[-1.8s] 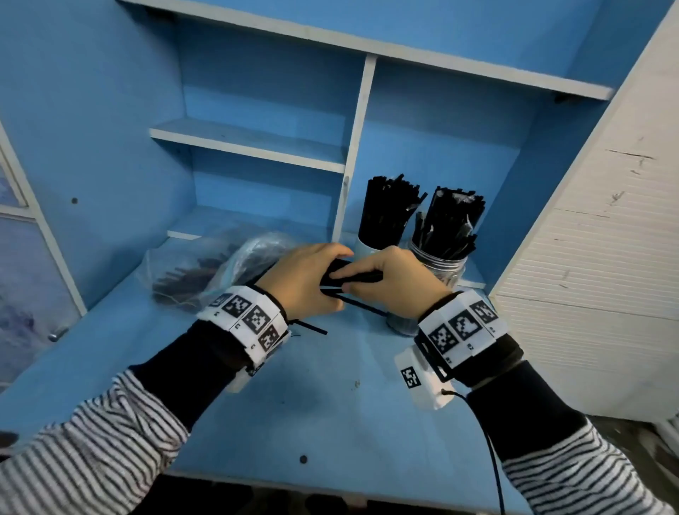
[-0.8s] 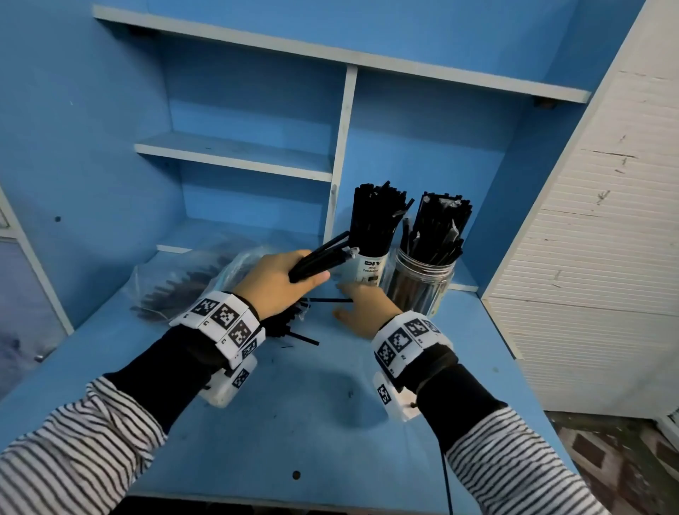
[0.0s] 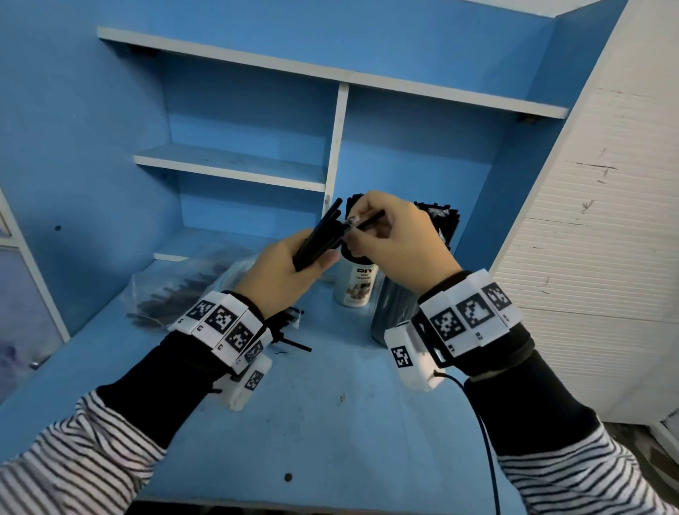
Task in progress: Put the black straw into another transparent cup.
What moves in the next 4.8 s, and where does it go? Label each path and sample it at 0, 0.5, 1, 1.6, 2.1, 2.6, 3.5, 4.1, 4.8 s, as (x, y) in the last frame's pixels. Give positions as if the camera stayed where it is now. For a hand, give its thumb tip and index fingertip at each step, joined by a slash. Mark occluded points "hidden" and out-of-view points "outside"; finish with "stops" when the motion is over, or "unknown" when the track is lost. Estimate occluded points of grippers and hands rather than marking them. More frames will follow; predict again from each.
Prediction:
bundle of black straws: (312, 251) (350, 262) (357, 302) (357, 293) (404, 241) (498, 189) (419, 262) (419, 262) hidden
left hand: (336, 251)/(336, 241) (371, 267)/(364, 278) (386, 321)/(372, 330) (391, 319)/(364, 332) (415, 293)/(400, 260) (434, 293)/(405, 243) (432, 292)/(401, 241) (433, 290)/(404, 244) (276, 270)/(278, 248)
right hand: (347, 231)/(352, 229) (374, 223)/(368, 216) (337, 258)/(345, 219) (345, 278)/(370, 222) (386, 214)/(395, 228) (483, 157)/(486, 176) (406, 224)/(455, 162) (404, 237)/(398, 213) (313, 266)/(313, 270)

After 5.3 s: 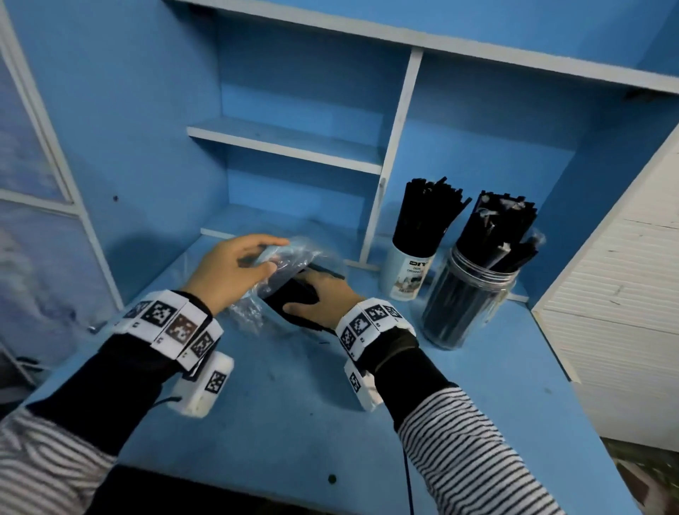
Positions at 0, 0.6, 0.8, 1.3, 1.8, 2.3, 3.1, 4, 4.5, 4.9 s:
bundle of black straws: hidden hidden hidden (297, 283) (339, 272) (392, 271) (400, 289) (405, 297) (447, 296) (560, 195)
clear plastic bag of straws: (271, 278) (268, 276) (267, 277) (265, 277) (254, 280) stops
left hand: (276, 266)/(290, 242) (278, 251)/(289, 227) (277, 254)/(288, 230) (276, 257)/(286, 232) (346, 288)/(341, 232) (404, 277)/(384, 284) (438, 291)/(431, 295) (433, 318)/(411, 331) (485, 347)/(457, 351) (504, 302)/(462, 234)
right hand: (285, 307)/(290, 276) (299, 298)/(284, 277) (297, 289)/(288, 269) (307, 278)/(297, 267) (374, 284)/(359, 272) (416, 269)/(395, 249) (400, 235)/(394, 206) (398, 255)/(391, 237) (420, 274)/(420, 267) (533, 153)/(546, 178)

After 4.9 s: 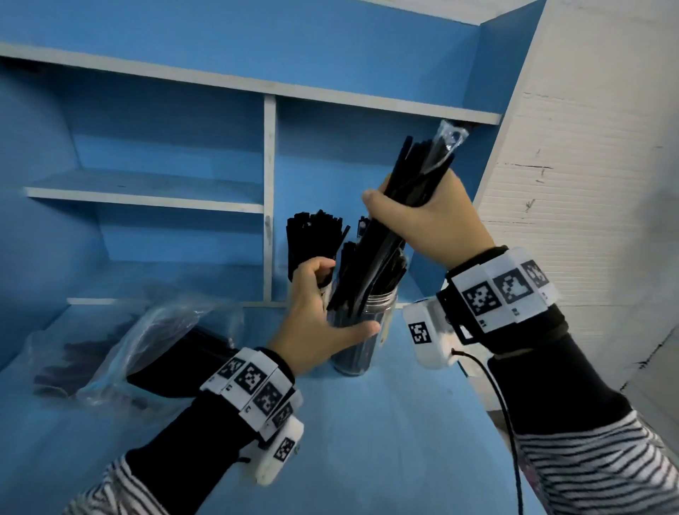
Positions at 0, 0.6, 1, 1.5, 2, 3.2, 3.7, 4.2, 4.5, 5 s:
bundle of black straws: (390, 225) (390, 243) (367, 281) (367, 281) hidden hidden hidden hidden hidden hidden
bundle of black straws: hidden hidden hidden hidden hidden hidden hidden (182, 345) (178, 341) (204, 329)
clear plastic bag of straws: (133, 348) (133, 348) (133, 348) (133, 348) (133, 348) (137, 348) (128, 347) (116, 353) (101, 352) (99, 359)
left hand: (379, 325)/(337, 265) (381, 323)/(351, 265) (380, 320)/(351, 267) (383, 321)/(352, 268) (383, 319)/(352, 267) (147, 331)/(162, 310) (146, 324)/(165, 299) (147, 325)/(164, 300) (137, 315)/(153, 290) (140, 323)/(156, 299)
right hand: (365, 189)/(388, 207) (372, 216)/(391, 229) (362, 220)/(394, 168) (369, 236)/(353, 222) (356, 256)/(345, 236) (173, 374)/(178, 339) (188, 354)/(168, 335) (185, 343)/(180, 332) (182, 339)/(173, 324) (232, 330)/(217, 316)

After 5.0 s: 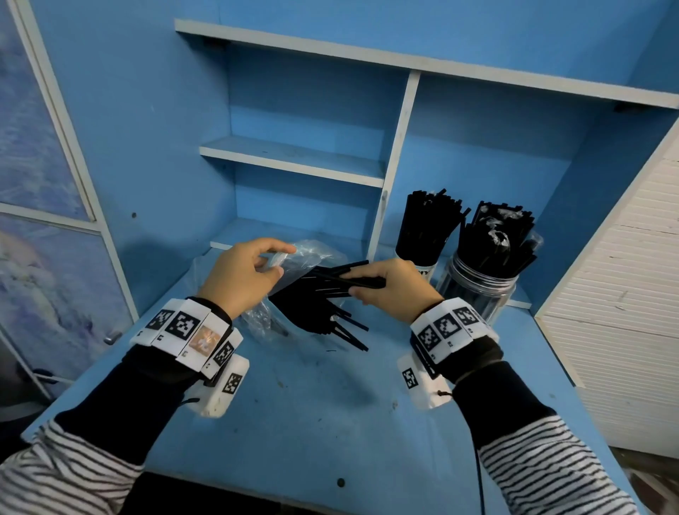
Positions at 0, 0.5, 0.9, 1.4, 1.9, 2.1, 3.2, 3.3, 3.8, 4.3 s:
bundle of black straws: (329, 282) (364, 305) (364, 295) (363, 291) (390, 255) (402, 243) (368, 261) (372, 257) (402, 309) (400, 323)
clear plastic bag of straws: (276, 285) (262, 287) stops
left hand: (281, 268)/(296, 249) (354, 322)/(370, 273) (371, 305)/(366, 306) (379, 302)/(378, 297) (414, 268)/(392, 280) (435, 255)/(402, 270) (405, 272)/(393, 280) (418, 267)/(401, 274) (439, 333)/(430, 338) (438, 359)/(417, 365)
right hand: (352, 288)/(340, 273) (380, 316)/(366, 299) (385, 307)/(389, 273) (368, 288)/(368, 277) (399, 237)/(402, 219) (422, 198)/(433, 162) (417, 289)/(415, 289) (426, 246)/(427, 247) (406, 249)/(395, 231) (397, 280)/(401, 261)

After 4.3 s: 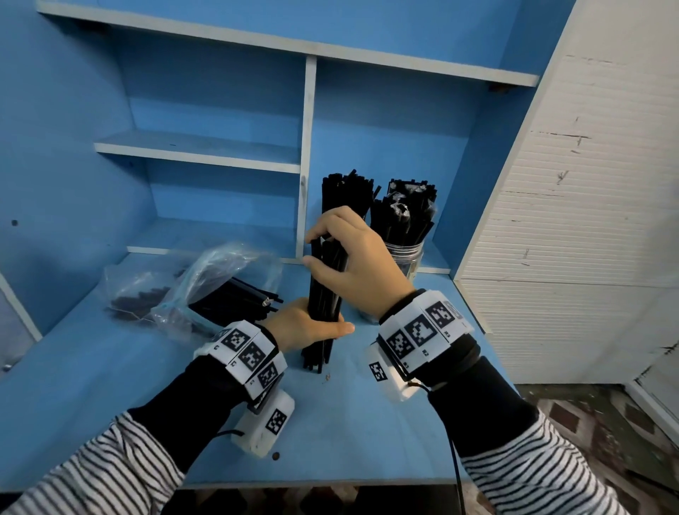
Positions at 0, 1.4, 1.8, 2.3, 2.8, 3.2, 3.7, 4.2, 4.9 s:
bundle of black straws: (324, 299) (439, 164) (410, 212) (396, 238) hidden hidden hidden hidden hidden
clear plastic bag of straws: (189, 289) (189, 289) (189, 289) (189, 289) (189, 289) (189, 289) (198, 293) (206, 285) (205, 283)
left hand: (358, 326)/(342, 335) (404, 273)/(381, 229) (403, 274)/(378, 229) (403, 273)/(378, 227) (405, 273)/(380, 230) (335, 256)/(338, 221) (217, 287)/(240, 257) (210, 276)/(232, 249) (207, 272)/(230, 245)
right hand: (307, 257)/(309, 239) (428, 131)/(443, 140) (383, 191)/(401, 192) (393, 176)/(387, 152) (378, 210)/(365, 194) (361, 207)/(358, 189) (300, 331)/(299, 313) (247, 287)/(241, 282) (239, 298)/(225, 286)

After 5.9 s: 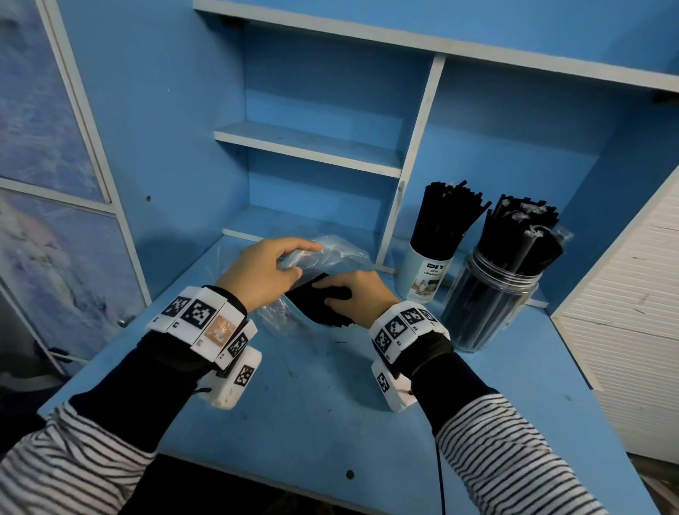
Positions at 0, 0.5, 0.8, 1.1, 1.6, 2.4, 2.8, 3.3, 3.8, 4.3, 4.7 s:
bundle of black straws: (316, 292) (368, 294) (398, 304) (421, 279) (428, 263) (412, 298) (407, 290) (470, 274) (597, 180) (588, 183) (576, 202)
left hand: (298, 268)/(322, 245) (368, 310)/(392, 265) (399, 315)/(416, 286) (429, 291)/(417, 296) (453, 276)/(453, 285) (440, 318)/(428, 312) (444, 310)/(420, 320) (495, 331)/(494, 319) (525, 305)/(507, 234) (524, 304)/(489, 245) (512, 304)/(485, 245)
right hand: (330, 297)/(315, 282) (395, 313)/(376, 301) (418, 321)/(396, 309) (452, 259)/(445, 235) (487, 166)/(460, 153) (415, 241)/(406, 224) (415, 250)/(440, 184) (442, 261)/(452, 265) (577, 153)/(584, 170) (578, 154)/(589, 169) (565, 177)/(570, 187)

